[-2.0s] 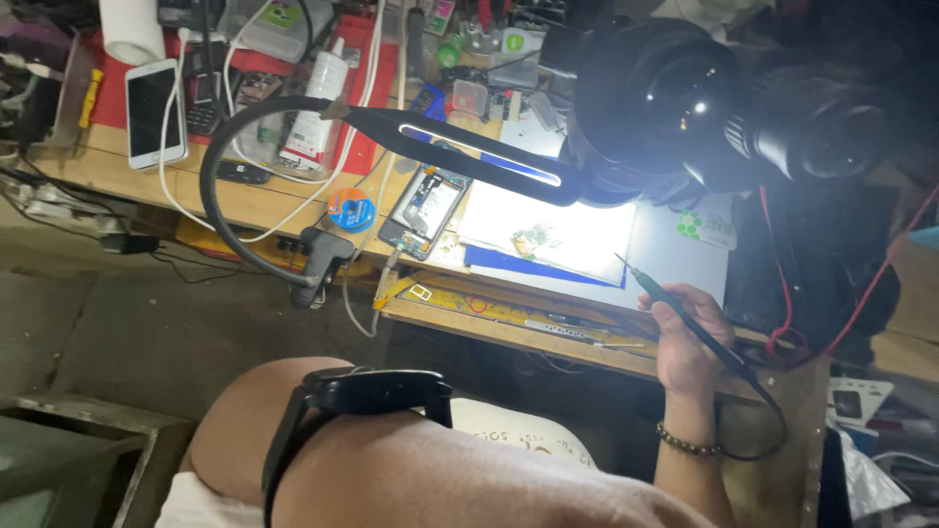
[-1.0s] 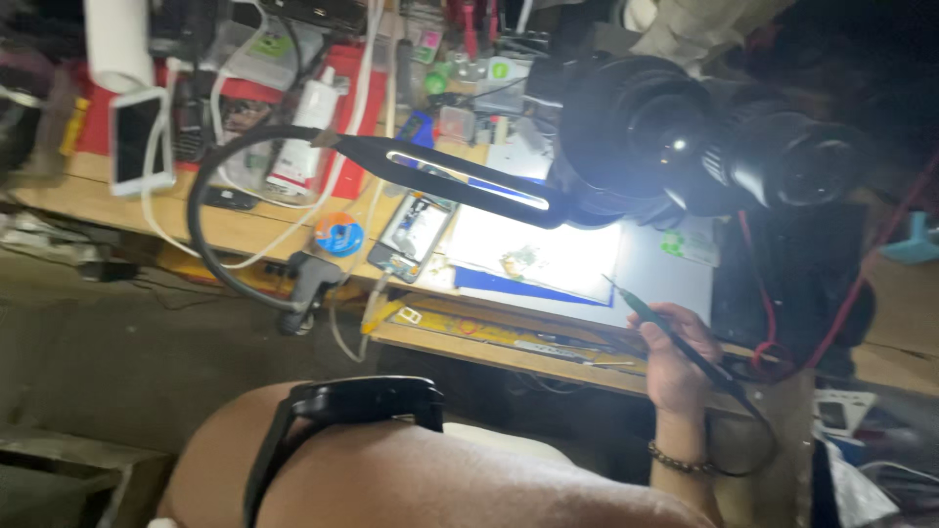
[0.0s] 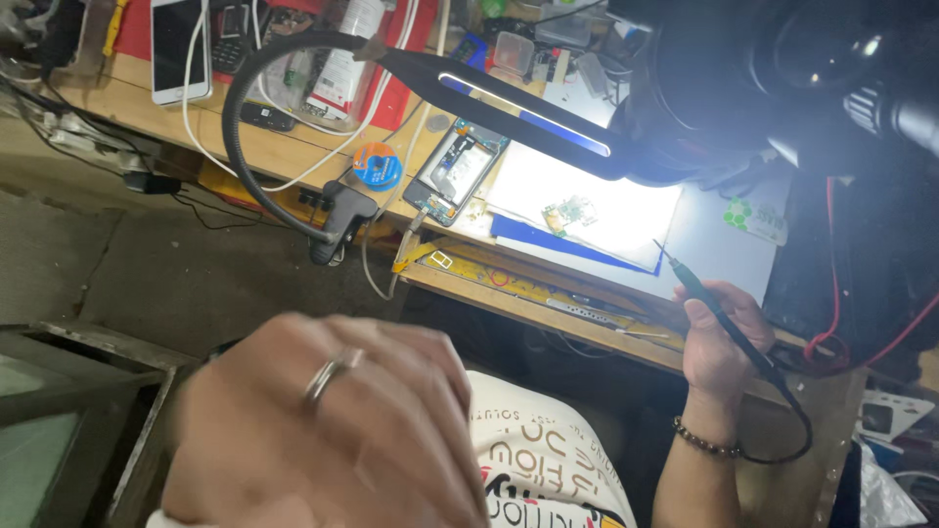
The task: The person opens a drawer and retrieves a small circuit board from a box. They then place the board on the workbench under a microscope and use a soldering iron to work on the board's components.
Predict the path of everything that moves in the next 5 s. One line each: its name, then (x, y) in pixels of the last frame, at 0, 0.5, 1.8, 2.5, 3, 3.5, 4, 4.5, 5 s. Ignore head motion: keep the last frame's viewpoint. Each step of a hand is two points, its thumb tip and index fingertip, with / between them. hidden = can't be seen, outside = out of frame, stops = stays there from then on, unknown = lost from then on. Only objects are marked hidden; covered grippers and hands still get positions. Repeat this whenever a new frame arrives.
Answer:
green and black soldering iron: (719, 312) (718, 303) (723, 296) (721, 297) (722, 294) (713, 290) (714, 299) (605, 349) (598, 370)
right hand: (690, 304)/(707, 282) (690, 294)/(711, 276) (689, 285)/(697, 273) (690, 286)/(698, 274) (687, 282)/(693, 270) (685, 280)/(693, 268) (684, 291)/(690, 275) (571, 348)/(590, 330) (575, 354)/(584, 353)

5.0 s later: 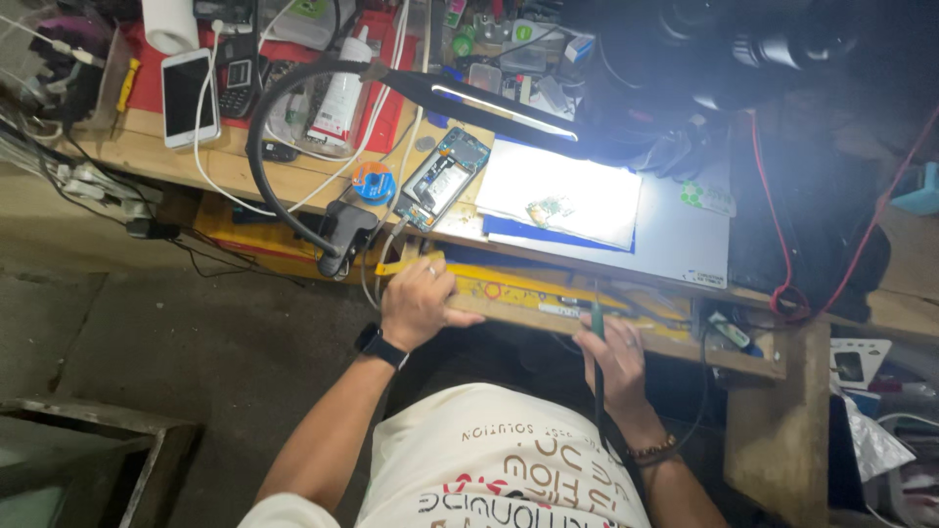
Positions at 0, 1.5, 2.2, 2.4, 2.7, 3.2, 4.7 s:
green and black soldering iron: (599, 346) (701, 331) (751, 357) (760, 363) (764, 363) (746, 361) (762, 366)
wooden drawer with yellow mat: (572, 305) (583, 341) stops
round dark grey disc: hidden (623, 306) (623, 306) (623, 306) (623, 306) (623, 306) (642, 306)
left hand: (480, 320)/(444, 296) (480, 344)/(480, 338) (581, 368)/(578, 361) (598, 367)/(586, 362) (625, 341)/(630, 327) (584, 309)/(584, 300) (615, 317)/(627, 299)
right hand: (575, 337)/(583, 331) (676, 314)/(674, 305) (724, 336)/(720, 325) (737, 341)/(731, 330) (742, 344)/(734, 334) stops

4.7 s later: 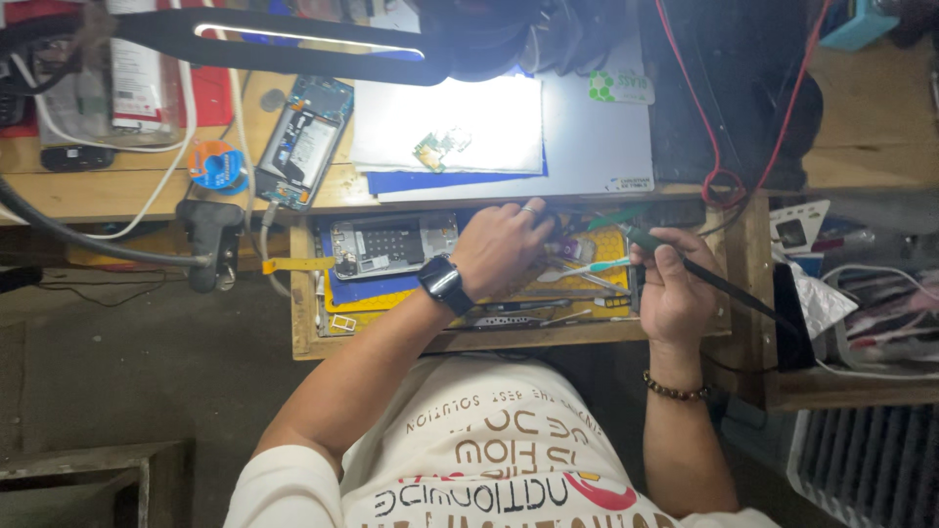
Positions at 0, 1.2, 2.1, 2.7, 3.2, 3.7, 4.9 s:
green and black soldering iron: (687, 264) outside (868, 9) (534, 175) (524, 193) (523, 194) (532, 219)
small green circuit board: (442, 147) (442, 147) (429, 150) (429, 163) (425, 169) (430, 158) (429, 181)
round dark grey disc: (555, 229) hidden (435, 256) stops
left hand: (533, 246)/(542, 224) (534, 275)/(522, 263) (428, 192)/(420, 174) (412, 176)/(400, 138) (410, 183)/(396, 147) (414, 184)/(396, 145) (408, 199)/(402, 159)
right hand: (666, 248)/(658, 233) outside outside (496, 173)/(495, 164) (490, 188)/(492, 171) (490, 191)/(494, 177) (490, 212)/(494, 193)

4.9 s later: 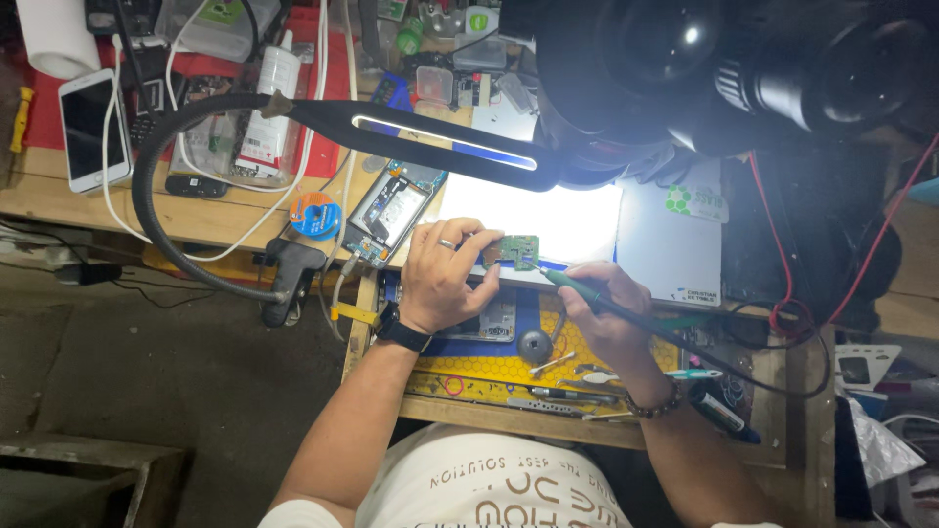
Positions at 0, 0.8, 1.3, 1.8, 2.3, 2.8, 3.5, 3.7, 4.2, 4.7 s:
green and black soldering iron: (605, 304) (589, 307) (585, 305) stops
right hand: (565, 289)/(573, 273) (552, 295)/(561, 277) (552, 295)/(561, 279) (549, 294)/(558, 277) stops

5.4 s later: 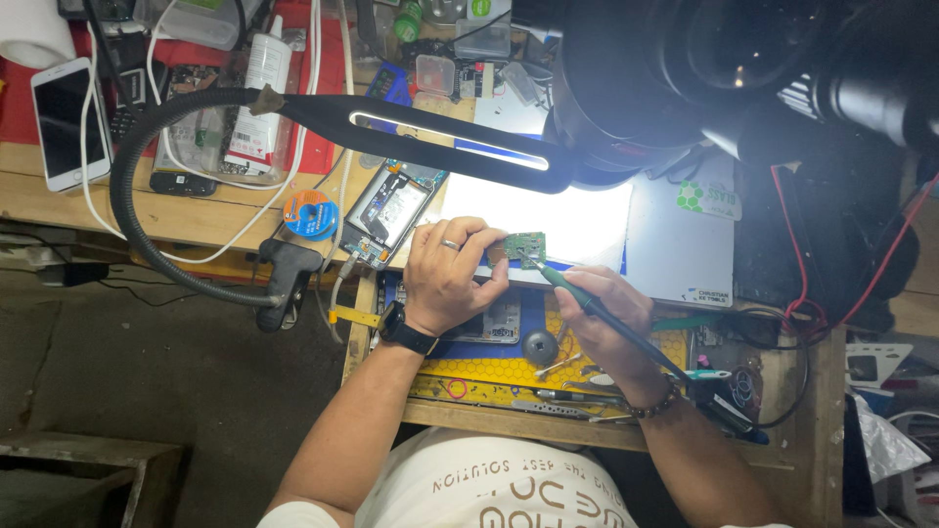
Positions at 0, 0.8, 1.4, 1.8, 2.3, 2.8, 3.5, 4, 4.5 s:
right hand: (556, 292)/(568, 278) (555, 291)/(567, 277) (554, 292)/(568, 278) (553, 292)/(564, 279) (553, 290)/(564, 276) (553, 291)/(565, 275) (563, 283)/(572, 268) (565, 277)/(577, 262) (563, 283)/(571, 271)

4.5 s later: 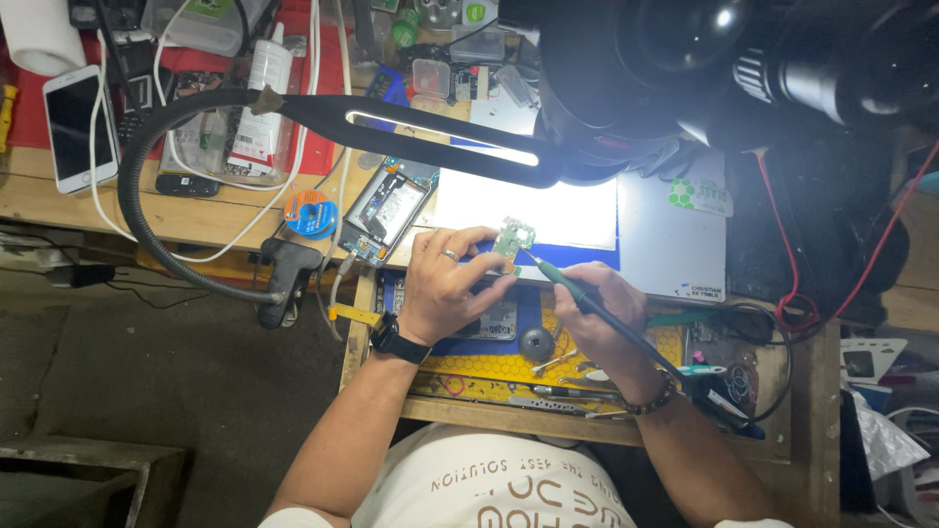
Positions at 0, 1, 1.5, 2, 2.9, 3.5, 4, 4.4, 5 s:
left hand: (510, 280)/(504, 268) (513, 274)/(497, 240) stops

